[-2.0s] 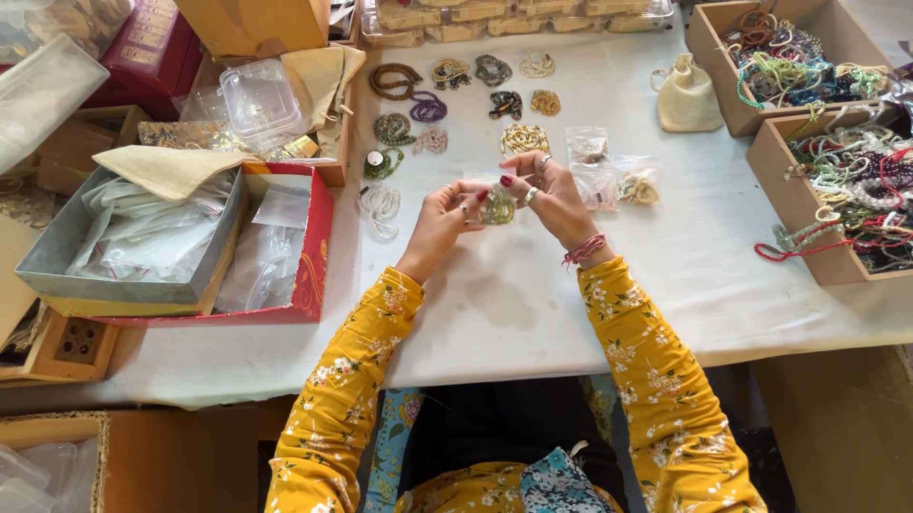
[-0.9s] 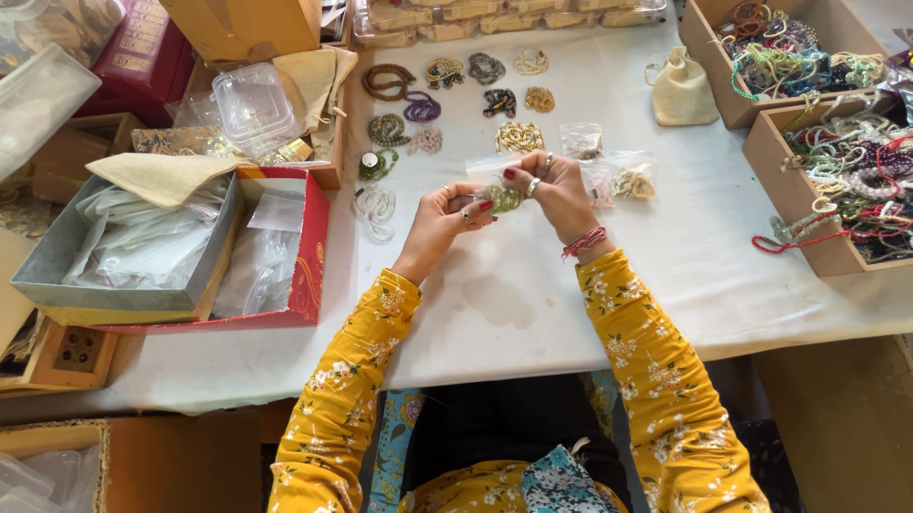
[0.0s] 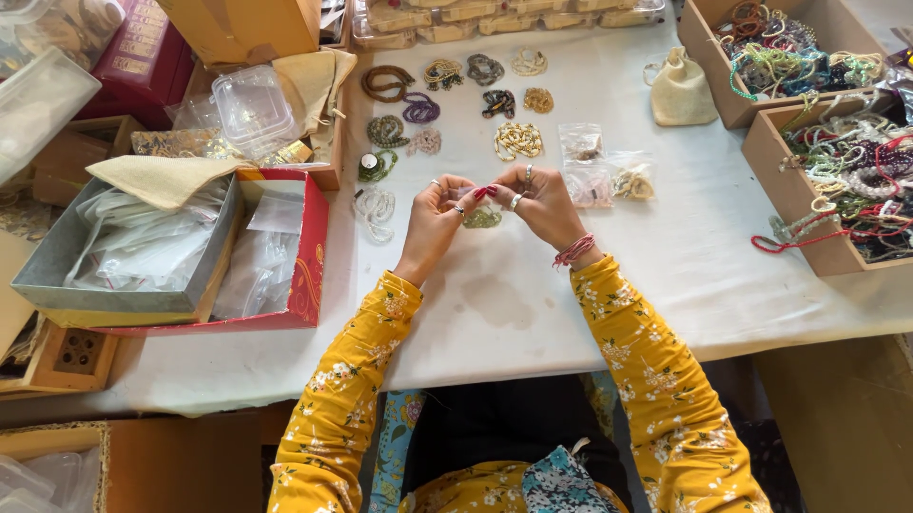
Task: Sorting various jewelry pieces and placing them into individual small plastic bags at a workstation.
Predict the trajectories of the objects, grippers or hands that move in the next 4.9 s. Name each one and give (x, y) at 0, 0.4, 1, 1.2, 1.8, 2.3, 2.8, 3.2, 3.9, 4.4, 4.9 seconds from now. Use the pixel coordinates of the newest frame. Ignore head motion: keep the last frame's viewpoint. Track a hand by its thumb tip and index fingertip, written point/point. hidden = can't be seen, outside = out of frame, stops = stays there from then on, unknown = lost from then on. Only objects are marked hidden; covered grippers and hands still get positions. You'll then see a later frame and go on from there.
small plastic bag of green beads: (482, 212) (483, 212) (483, 201) (482, 201) (494, 191) (494, 193) (487, 201) (529, 189) (535, 178) (554, 177) (554, 177)
left hand: (475, 193)/(475, 189) (467, 187)/(474, 187) (466, 189)/(473, 186) (462, 186)/(466, 178) (463, 189)/(458, 168) (479, 204)/(475, 167) (479, 198)/(477, 182) (476, 190)/(466, 179) (478, 190)/(457, 171) (483, 188)/(460, 168) (482, 196)/(464, 175)
right hand: (493, 189)/(491, 190) (496, 186)/(493, 188) (502, 183)/(498, 153) (497, 193)/(489, 172) (513, 181)/(501, 168) (520, 190)/(501, 171) (504, 192)/(497, 183) (534, 177)/(533, 169) (549, 181)/(543, 166) (601, 176)/(605, 154) (606, 163)/(618, 140)

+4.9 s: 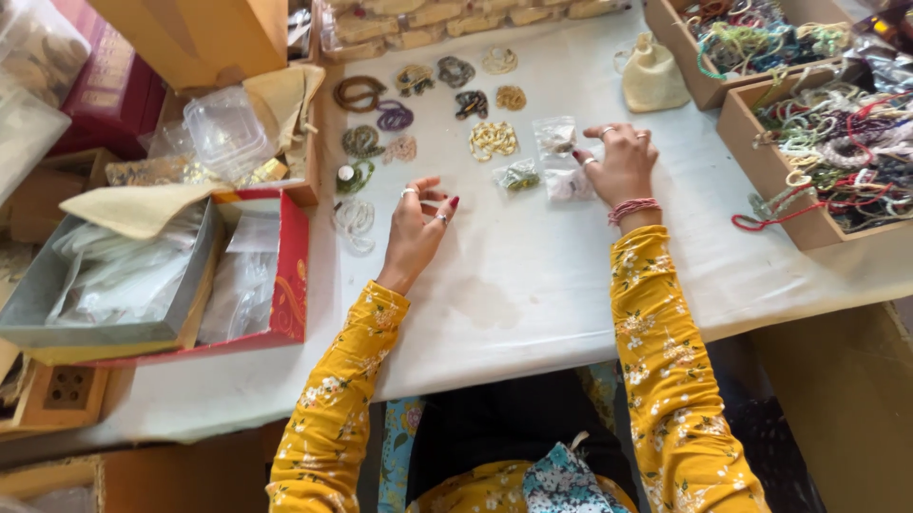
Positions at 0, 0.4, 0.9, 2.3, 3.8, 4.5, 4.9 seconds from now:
small plastic bag of green beads: (518, 177) (518, 177) (518, 177) (518, 177) (537, 177) stops
small plastic bag of brown and white beads: (555, 135) (559, 140) (545, 114) (512, 146) (556, 134) stops
small plastic bag of cream beads: (601, 173) (601, 173) (601, 173) (601, 173) hidden (612, 169) (574, 163)
left hand: (457, 202)/(437, 183) (529, 176)/(521, 149) (528, 162)/(512, 132) (510, 155)/(510, 145) (527, 193)/(534, 175) (530, 194)/(530, 167) (546, 184)/(534, 155)
right hand: (578, 160)/(588, 136) (565, 151)/(567, 113) (567, 137)/(571, 95) (538, 152)/(529, 141) (564, 151)/(558, 141) (605, 170)/(613, 141) (583, 165)/(583, 151)

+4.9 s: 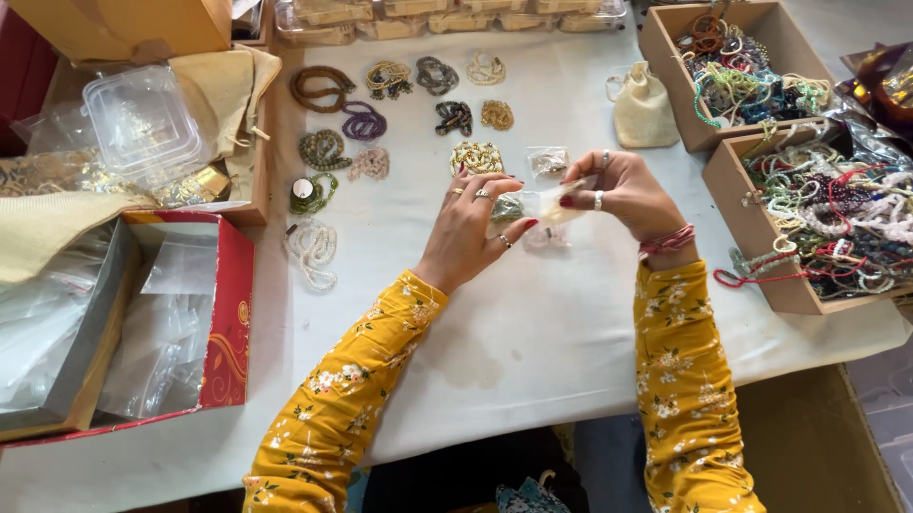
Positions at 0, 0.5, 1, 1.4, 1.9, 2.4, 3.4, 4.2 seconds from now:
small plastic bag of cream beads: (562, 202) (521, 210) (509, 214) (504, 210) (511, 208) (513, 219) (514, 207) (588, 167)
left hand: (527, 219)/(517, 185) (517, 203)/(515, 194) (512, 196)/(509, 192) (502, 185)/(501, 179) (516, 198)/(513, 192) (511, 198)/(510, 190) (493, 178)/(491, 156) (487, 181)/(490, 167)
right hand: (567, 199)/(567, 183) (542, 189)/(535, 188) (535, 197)/(527, 194) (530, 196)/(528, 190) (532, 194)/(533, 189) (531, 198)/(540, 176) (547, 189)/(537, 171) (613, 154)/(603, 144)

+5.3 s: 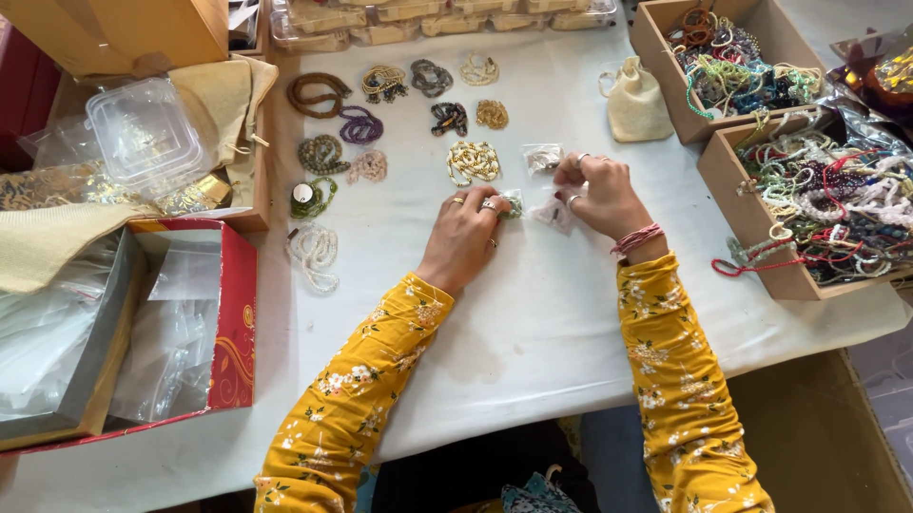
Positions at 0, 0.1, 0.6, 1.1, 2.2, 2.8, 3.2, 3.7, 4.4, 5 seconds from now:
small plastic bag of green beads: (511, 204) (512, 204) (510, 207) (510, 207) (510, 207) (512, 205) (510, 203) (513, 207) (525, 210) (536, 212)
small plastic bag of cream beads: hidden hidden hidden hidden (582, 197) (586, 190) (589, 185) (589, 184) (605, 192) (605, 192)
small plastic bag of pink beads: (552, 214) (553, 211) (554, 212) (511, 194) (540, 164) (545, 203) (555, 198) stops
left hand: (495, 220)/(504, 209) (498, 223)/(508, 210) (535, 225)/(524, 197) (494, 188)/(478, 179) (481, 178)/(485, 170) (509, 241)/(521, 212) (510, 235)/(518, 205) (512, 234)/(521, 206) (320, 174)/(301, 154) (180, 199)/(163, 197)
right hand: (558, 195)/(560, 183) (560, 191)/(562, 176) (561, 192)/(557, 175) (545, 182)/(550, 163) (563, 158)/(550, 148) (560, 187)/(557, 179) (578, 176)/(581, 170) (575, 175)/(582, 169) (450, 235)/(456, 223) (436, 250)/(435, 246)

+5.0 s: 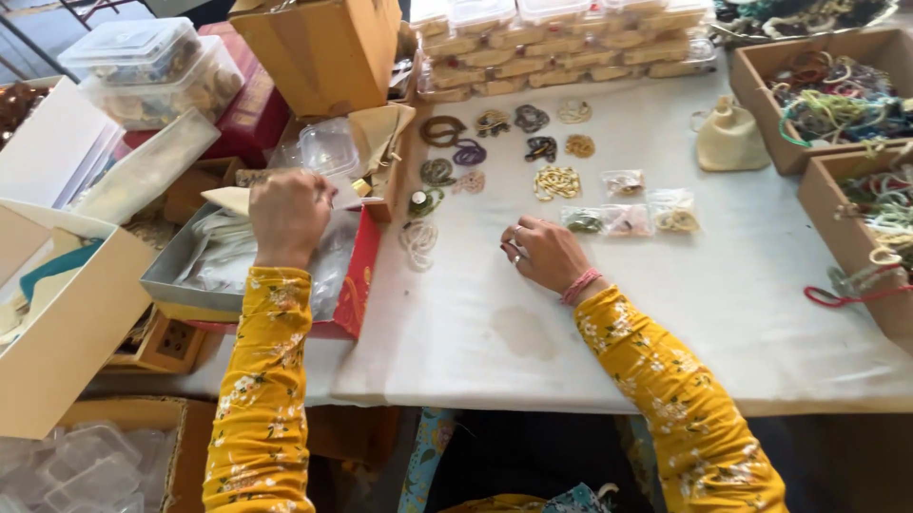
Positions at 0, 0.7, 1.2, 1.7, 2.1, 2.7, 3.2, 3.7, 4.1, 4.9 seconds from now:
empty clear zip bag: hidden (521, 189) (541, 191) (551, 188) (536, 198) (560, 187) (526, 201) (513, 213) (516, 220) (511, 196)
empty clear zip bag: hidden hidden (520, 189) (472, 200) (486, 251) hidden hidden hidden hidden hidden
left hand: (339, 193)/(330, 191) (506, 189)/(508, 185) (520, 214)/(514, 195) (464, 199)/(470, 187) (499, 197)/(494, 185) (389, 179)/(391, 152) (514, 196)/(488, 157) (517, 213)/(514, 215) (519, 215)/(510, 214) (525, 210)/(512, 209)
right hand: (508, 248)/(508, 245) (529, 206)/(518, 210) (536, 205)/(544, 210) (552, 197)/(556, 196) (552, 200)/(543, 197) (573, 194)/(559, 189) (548, 208)/(537, 205) (529, 210)/(530, 198) (529, 216)/(527, 201) (534, 206)/(538, 204)

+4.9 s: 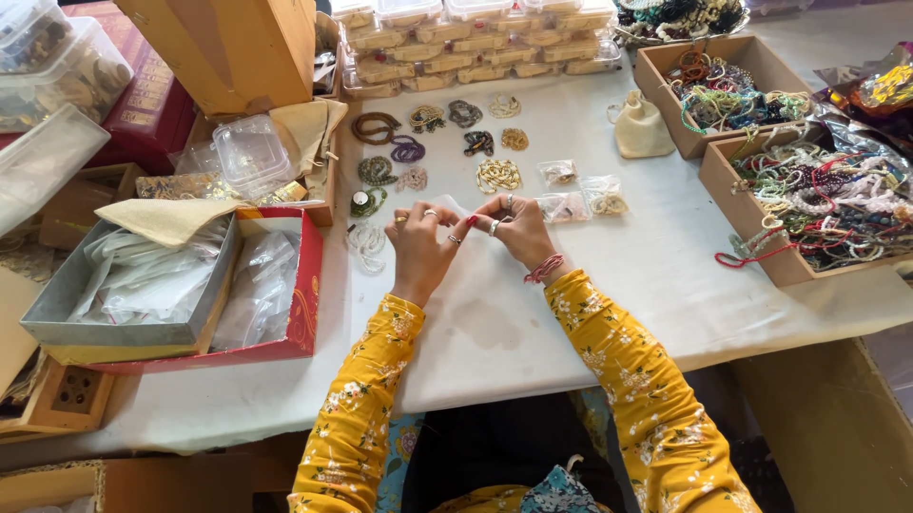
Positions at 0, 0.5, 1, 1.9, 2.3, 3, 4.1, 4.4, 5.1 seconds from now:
empty clear zip bag: (451, 209) (464, 200) (449, 215) (466, 200) (451, 207) (443, 214) (468, 223) (466, 227) (464, 218)
left hand: (468, 223)/(453, 223) (459, 216)/(464, 222) (466, 231)/(459, 234) (464, 221)/(457, 233) (467, 225)/(458, 237) (465, 227)/(455, 245) (482, 242)/(472, 191) (465, 242)/(467, 200) (477, 235)/(453, 193)
right hand: (475, 218)/(478, 215) (472, 222)/(479, 226) (469, 222)/(475, 224) (472, 223)/(476, 221) (474, 214)/(483, 211) (472, 225)/(460, 214) (476, 228)/(465, 226) (476, 232)/(468, 236) (485, 210)/(474, 216)

